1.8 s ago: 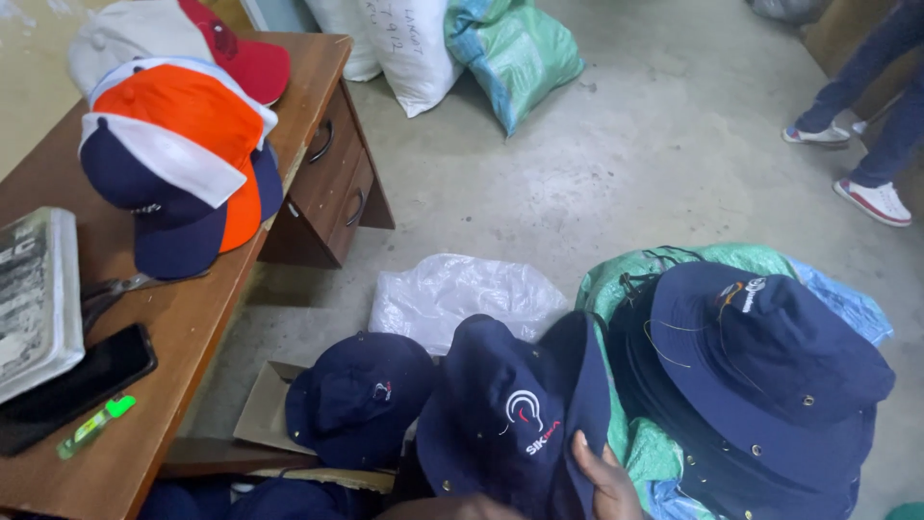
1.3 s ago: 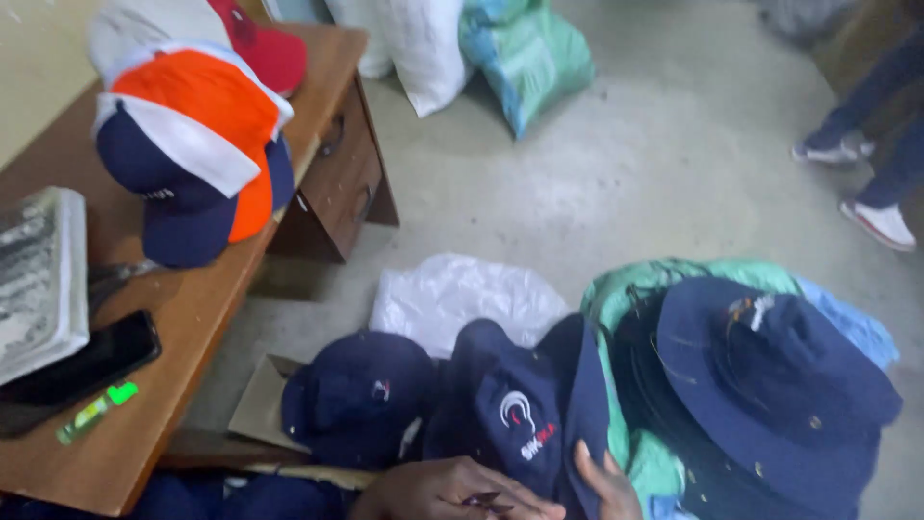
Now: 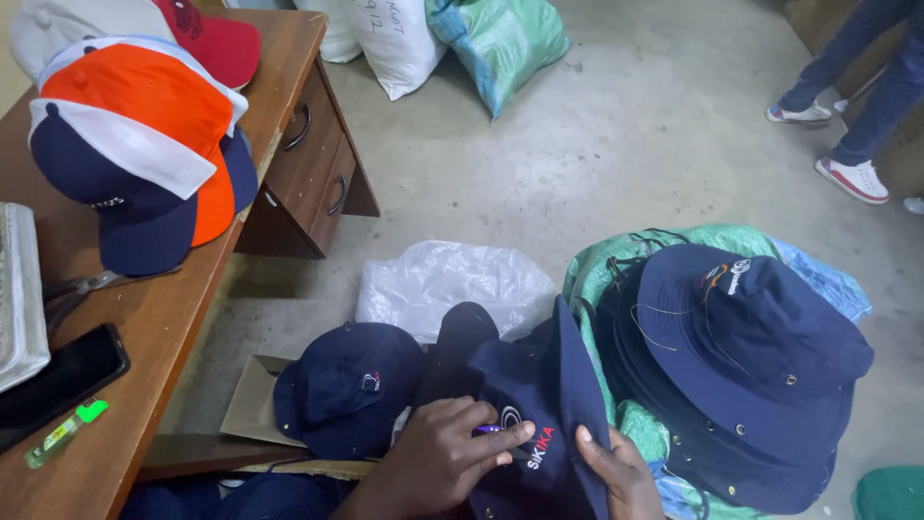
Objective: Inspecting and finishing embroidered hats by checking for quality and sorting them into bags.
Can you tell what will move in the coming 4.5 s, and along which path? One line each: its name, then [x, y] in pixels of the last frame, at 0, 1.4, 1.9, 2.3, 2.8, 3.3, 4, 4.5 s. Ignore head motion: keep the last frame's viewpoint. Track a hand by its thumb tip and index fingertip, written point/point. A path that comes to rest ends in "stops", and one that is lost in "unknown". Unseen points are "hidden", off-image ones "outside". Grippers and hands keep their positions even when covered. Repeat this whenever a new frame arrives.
left hand: [510, 455]/[532, 428] [516, 451]/[529, 433] [515, 451]/[529, 431] [515, 450]/[529, 429] [515, 435]/[528, 425] [514, 441]/[524, 421] [507, 452]/[521, 424] [506, 453]/[521, 429]
right hand: [575, 425]/[548, 407] [573, 421]/[548, 400] [580, 420]/[554, 402] [580, 420]/[555, 399] [576, 416]/[552, 405] [577, 412]/[553, 397] [589, 400]/[566, 391] [586, 401]/[556, 395]

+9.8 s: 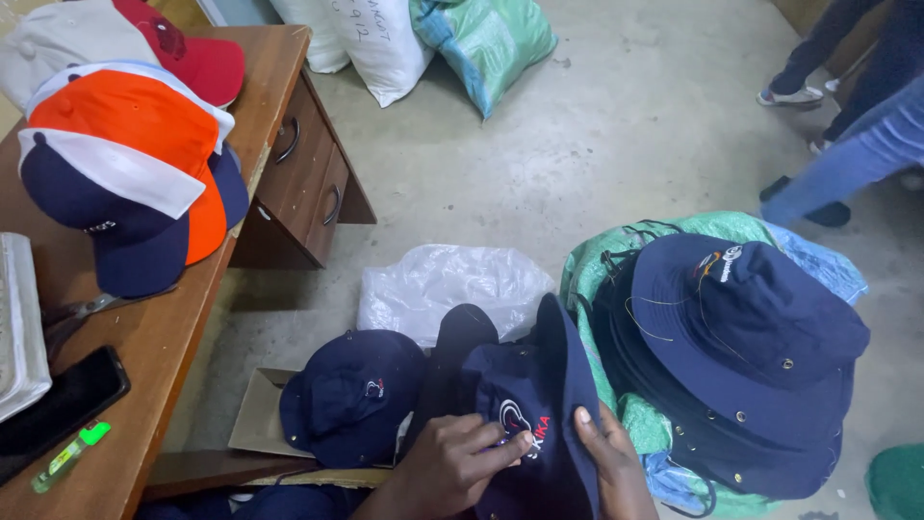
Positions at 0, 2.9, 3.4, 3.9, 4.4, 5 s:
navy embroidered bucket hat: [531, 413] [543, 418] [531, 418] [506, 409] [322, 400] [350, 395]
purple thread snips: [502, 441] hidden hidden [461, 404] [428, 371] [399, 343]
left hand: [512, 452]/[529, 441] [446, 374]/[465, 355] [455, 416]/[461, 371] [469, 391]/[481, 389] [311, 399]/[316, 384] [415, 344]/[427, 341]

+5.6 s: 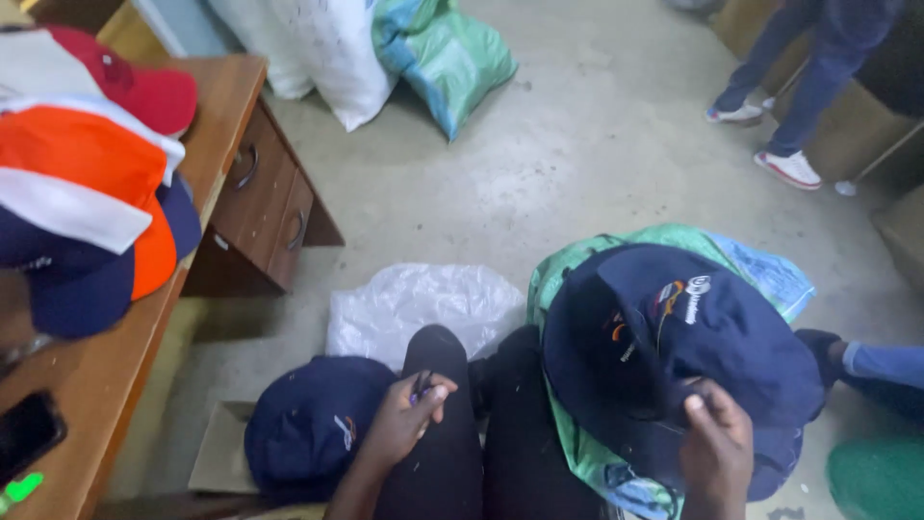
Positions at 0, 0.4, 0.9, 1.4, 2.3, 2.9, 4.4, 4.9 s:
navy embroidered bucket hat: [700, 354] [670, 372] [641, 403] [507, 423] [484, 421] [484, 425] [460, 430] [471, 425]
purple thread snips: [420, 386] [491, 350] [456, 389] outside [411, 486] [425, 448] [443, 464] [447, 462]
left hand: [446, 389]/[454, 392] [517, 358]/[507, 341] [490, 399]/[470, 384] outside [552, 469]/[549, 453] [431, 433]/[429, 388] [452, 456]/[434, 434] [453, 459]/[442, 438]
right hand: [689, 398]/[680, 408] [649, 436]/[654, 442] [631, 508]/[635, 507] [558, 425]/[578, 429] [541, 449]/[522, 417] [554, 416]/[524, 401] [516, 484]/[520, 472] [524, 471]/[515, 448]

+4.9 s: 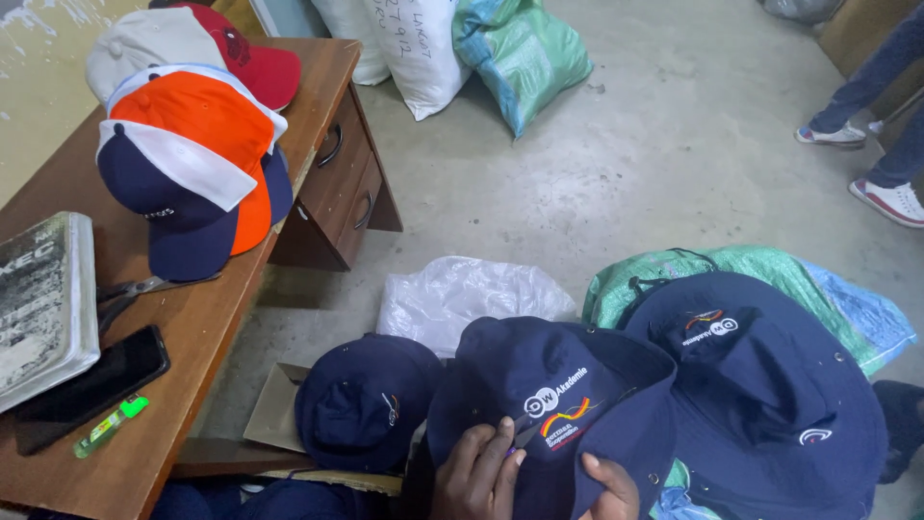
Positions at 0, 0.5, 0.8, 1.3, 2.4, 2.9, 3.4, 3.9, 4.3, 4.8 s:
purple thread snips: [514, 446] [518, 445] [508, 443] [506, 442] [510, 440] [470, 432] [472, 435] [467, 433] [476, 434] [474, 435]
left hand: [520, 445]/[511, 422] [526, 446]/[515, 425] [513, 443]/[505, 425] [512, 442]/[502, 424] [504, 448]/[505, 434] [462, 441]/[489, 423] [476, 443]/[490, 427] [475, 435]/[487, 425] [478, 433]/[483, 423] [484, 435]/[489, 425]
right hand: [577, 472]/[568, 448] [577, 458]/[519, 423] [597, 443]/[551, 422] [603, 431]/[572, 418] [598, 443]/[588, 423] [563, 487]/[564, 467] [561, 501]/[560, 467] [573, 495]/[561, 467] [566, 474]/[570, 452] [558, 474]/[570, 453]

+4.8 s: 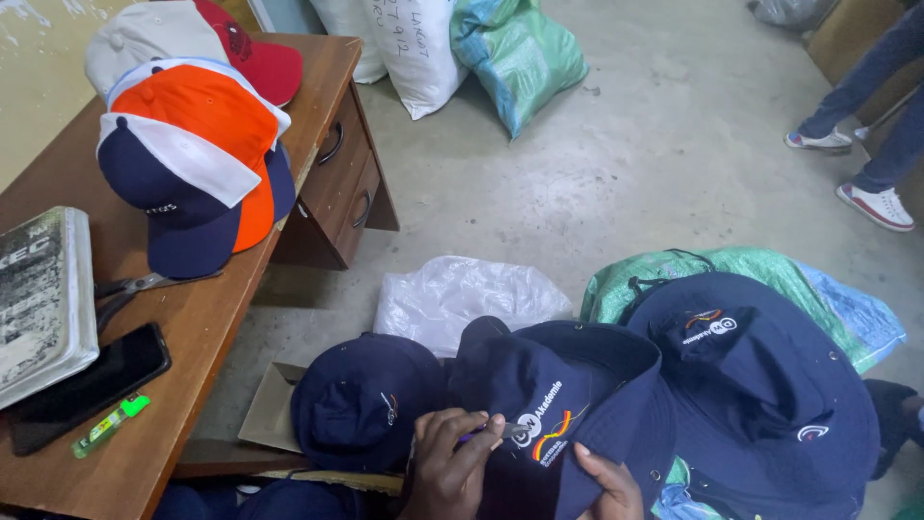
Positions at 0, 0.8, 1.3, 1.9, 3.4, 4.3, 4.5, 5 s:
purple thread snips: [485, 433] [487, 431] [494, 433] [494, 435] [498, 433] [499, 431] [506, 432] [496, 433]
left hand: [495, 433]/[501, 423] [492, 428]/[501, 421] [500, 436]/[506, 423] [503, 435]/[509, 426] [509, 428]/[512, 422] [508, 431]/[518, 422] [512, 437]/[524, 422] [506, 431]/[511, 420]
right hand: [565, 472]/[576, 452] [581, 473]/[575, 456] [576, 472]/[577, 455] [572, 476]/[577, 458] [573, 488]/[575, 464] [584, 482]/[581, 463] [567, 476]/[560, 446] [582, 487]/[577, 467]

